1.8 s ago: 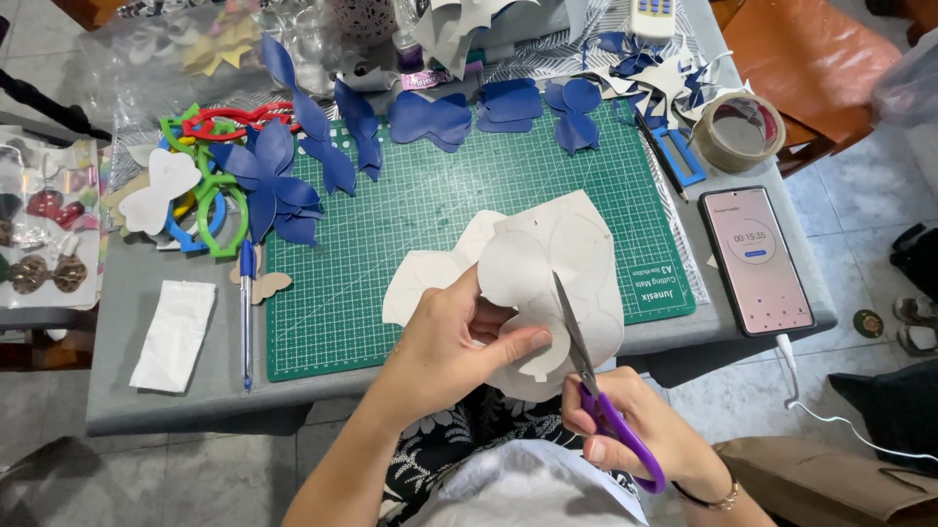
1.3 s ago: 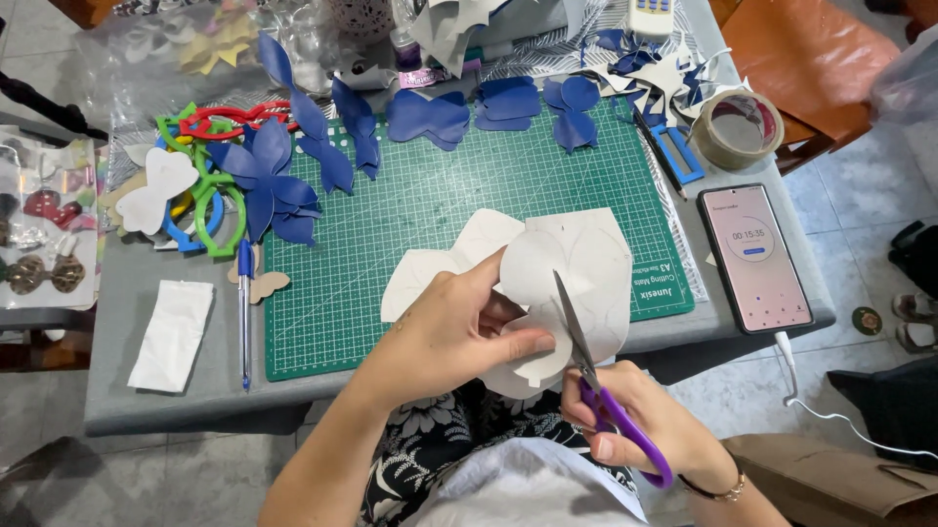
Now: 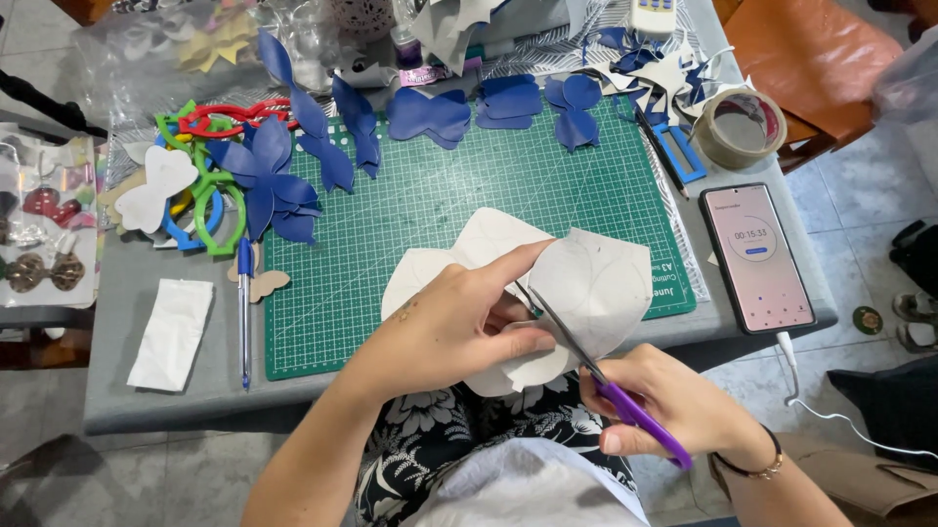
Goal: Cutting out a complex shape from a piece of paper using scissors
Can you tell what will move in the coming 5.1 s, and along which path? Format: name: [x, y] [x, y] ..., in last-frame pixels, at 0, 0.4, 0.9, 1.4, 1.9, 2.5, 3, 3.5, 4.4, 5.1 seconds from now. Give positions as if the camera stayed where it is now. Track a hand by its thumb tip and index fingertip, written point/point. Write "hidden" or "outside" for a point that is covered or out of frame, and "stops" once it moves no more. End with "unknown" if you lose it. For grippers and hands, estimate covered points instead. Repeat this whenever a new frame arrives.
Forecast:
purple-handled scissors: [601, 381] [603, 376] [605, 370] [606, 364] [568, 384] [555, 399] [551, 400] [563, 401] [566, 389] [570, 389]
rounded bow-shaped piece, blue with white back: [548, 315] [550, 317] [551, 320] [553, 318] [541, 320] [531, 338] [529, 342] [543, 334] [559, 343] [558, 348]
left hand: [552, 343]/[576, 257] [555, 346]/[584, 263] [552, 357]/[576, 245] [553, 351]/[576, 265] [543, 328]/[532, 311] [532, 342]/[534, 330] [531, 346]/[529, 343] [532, 319]/[535, 310] [533, 335]/[541, 311] [530, 339]/[539, 322]
right hand: [600, 448]/[613, 418] [609, 438]/[616, 410] [610, 439]/[628, 405] [607, 434]/[635, 401] [561, 424]/[572, 429] [538, 440]/[548, 438] [531, 438]/[551, 444] [546, 437]/[546, 435] [562, 437]/[548, 432] [565, 438]/[557, 430]

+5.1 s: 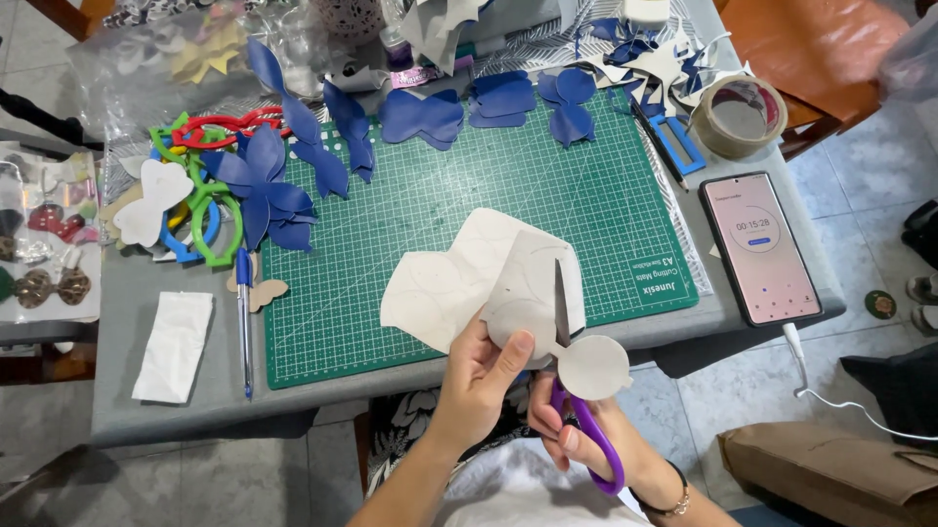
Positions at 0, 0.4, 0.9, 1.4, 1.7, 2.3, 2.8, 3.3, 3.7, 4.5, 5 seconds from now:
purple-handled scissors: [567, 386] [572, 384] [572, 379] [569, 376] [569, 372] [573, 373] [574, 372] [577, 370] [584, 370] [593, 367] [599, 358]
rounded bow-shaped piece, blue with white back: [554, 346] [553, 357] [543, 363] [537, 351] [532, 354] [531, 354] [522, 337] [521, 332] [521, 331] [525, 337] [532, 326]
thin jagged offcut, blue with white back: hidden hidden hidden hidden hidden [590, 285] [599, 286] [599, 291] [599, 295] [602, 311] [605, 308]
left hand: [525, 337]/[535, 320] [532, 346]/[545, 331] [524, 345]/[541, 327] [528, 318]/[501, 349] [525, 316]/[493, 349] [534, 319]/[506, 351] [534, 306]/[501, 339] [537, 307]/[485, 337] [535, 312]/[494, 340] [543, 321]/[504, 349] [544, 301]/[520, 336]
right hand: [562, 437]/[556, 428] [573, 444]/[561, 427] [570, 445]/[572, 442] [561, 437]/[561, 439] [563, 434]/[563, 429] [573, 433]/[572, 423] [576, 446]/[573, 427] [569, 431]/[576, 416] [574, 431]/[593, 419] [590, 432]/[613, 407] [601, 424]/[606, 402]

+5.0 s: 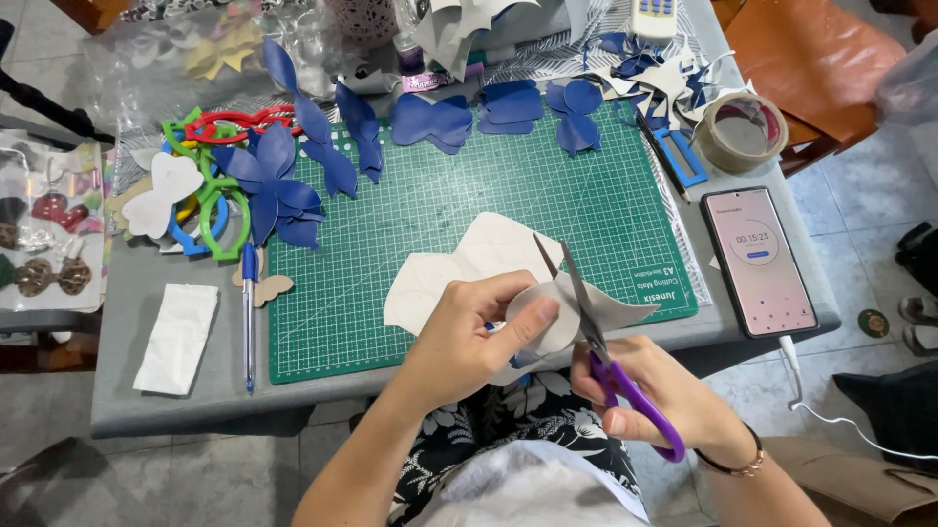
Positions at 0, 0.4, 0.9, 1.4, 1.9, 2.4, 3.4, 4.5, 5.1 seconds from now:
purple-handled scissors: [605, 362] [606, 362] [607, 363] [611, 363] [604, 353] [563, 347] [600, 321] [571, 317] [572, 326]
rounded bow-shaped piece, blue with white back: [541, 328] [539, 331] [538, 340] [540, 341] [542, 333] [544, 338] [513, 312] [586, 112] [581, 112]
thin jagged offcut, blue with white back: [613, 312] [611, 312] [609, 327] [611, 327] [592, 302] [590, 287] [563, 307] hidden [543, 383]
left hand: [554, 303]/[528, 337] [551, 307]/[518, 339] [555, 321]/[510, 348] [556, 323]/[523, 350] [555, 296]/[554, 319] [548, 289]/[546, 315] [533, 293]/[524, 304] [567, 129]/[573, 127] [492, 422]/[488, 419]
right hand: [608, 425]/[610, 406] [608, 422]/[617, 405] [615, 433]/[624, 406] [616, 428]/[627, 401] [592, 417]/[612, 397] [542, 387]/[531, 404] [599, 391]/[633, 355] [549, 342]/[581, 332] [559, 338]/[586, 342]

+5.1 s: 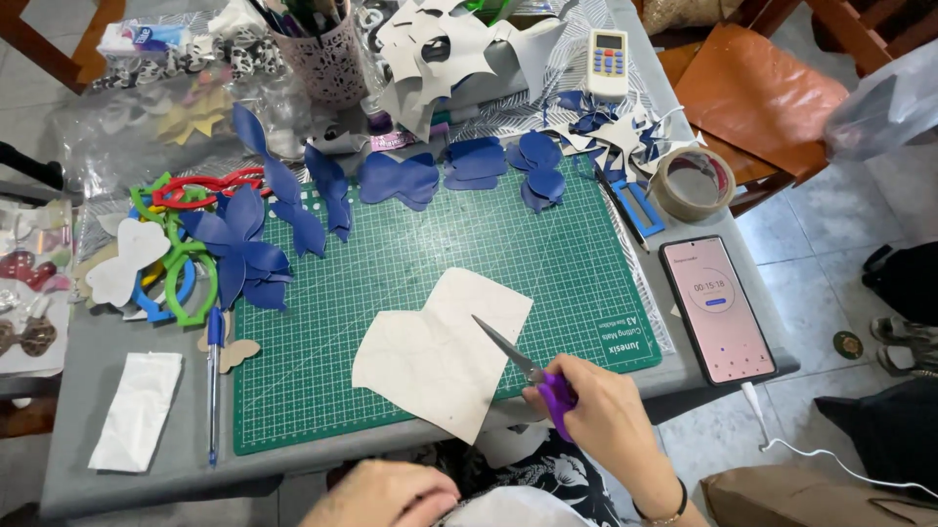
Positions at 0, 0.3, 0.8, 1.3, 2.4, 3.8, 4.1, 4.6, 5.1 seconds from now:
purple-handled scissors: [541, 379] [559, 356] [631, 419] [622, 379] [595, 411] [538, 475] [538, 476] [544, 474] [545, 459]
thin jagged offcut, blue with white back: [513, 439] [519, 434] [517, 350] [514, 232] [498, 236] stops
large ragged sheet with cut-outs, blue with white back: hidden hidden [610, 525] [477, 315] [476, 337] [473, 340] [474, 339] [481, 338] [482, 345]
left hand: [460, 486]/[459, 481] [541, 447]/[511, 457] outside [494, 350]/[486, 323] [504, 429]/[490, 389] [502, 420]/[488, 377] [503, 421]/[489, 378] [511, 410]/[492, 381] [523, 418]/[497, 395]
right hand: [528, 391]/[555, 395] [531, 381]/[564, 386] [620, 476]/[637, 465] [559, 400]/[601, 401] [544, 432]/[575, 442] outside/[550, 510] outside/[550, 513] [531, 526]/[545, 512] [538, 517]/[529, 501]

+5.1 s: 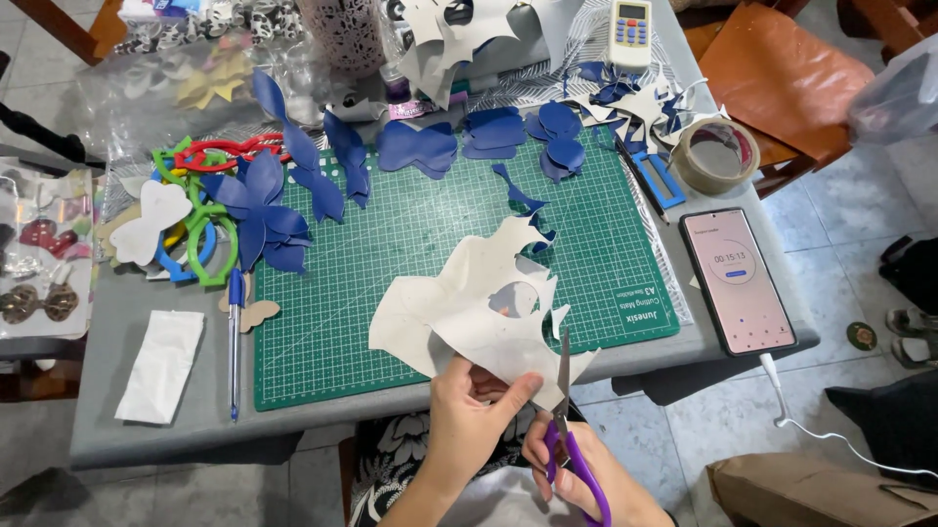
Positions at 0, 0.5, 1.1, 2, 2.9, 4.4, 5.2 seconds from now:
large ragged sheet with cut-outs, blue with white back: [498, 310] [496, 310] [495, 314] [496, 319] [494, 321] [495, 328] [503, 344]
left hand: [538, 382]/[512, 360] [534, 379]/[501, 332] [533, 384]/[506, 334] [518, 381]/[502, 348] [515, 391]/[492, 353] [509, 399]/[502, 335] [513, 410]/[511, 353]
right hand: [553, 474]/[542, 464] [553, 470]/[554, 472] [557, 470]/[559, 470] [561, 477]/[566, 474] [567, 477]/[585, 470] [569, 478]/[583, 465] [578, 481]/[589, 454]

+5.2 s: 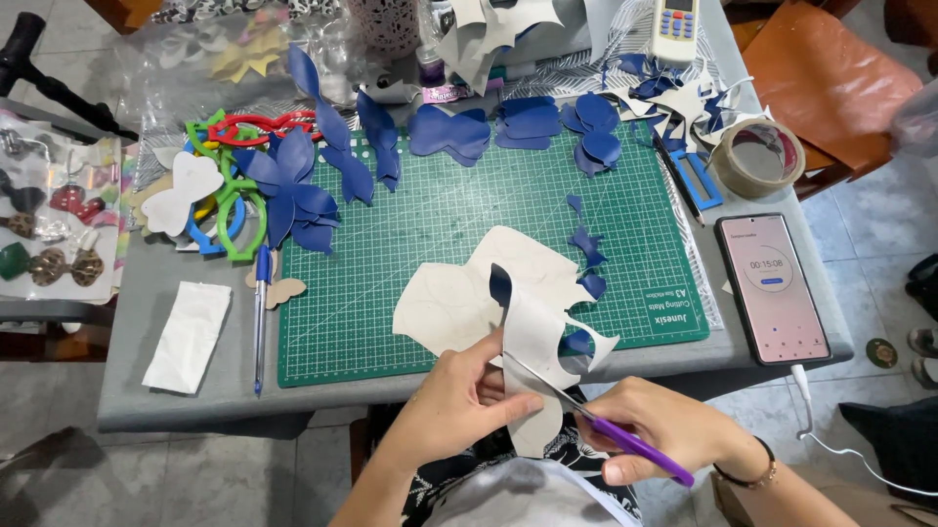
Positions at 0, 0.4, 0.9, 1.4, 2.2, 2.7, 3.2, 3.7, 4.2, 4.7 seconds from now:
purple-handled scissors: [594, 420] [598, 419] [594, 419] [576, 437] [576, 443] [576, 450] [578, 446] [577, 444] [578, 442] [576, 451]
left hand: [542, 404]/[540, 346] [543, 407]/[541, 343] [532, 383]/[531, 330] [543, 395]/[523, 338] [539, 390]/[530, 353] [547, 381]/[549, 384] [550, 386]/[553, 384] [543, 384]/[550, 378] [548, 386]/[553, 383] [538, 378]/[543, 379]
right hand: [608, 479]/[615, 453] [607, 479]/[619, 453] [589, 471]/[611, 458] [561, 479]/[580, 474] [558, 478]/[583, 479] [543, 476]/[548, 474] [546, 477]/[554, 475] [547, 477]/[554, 491] [550, 471]/[553, 486] [549, 475]/[562, 475]

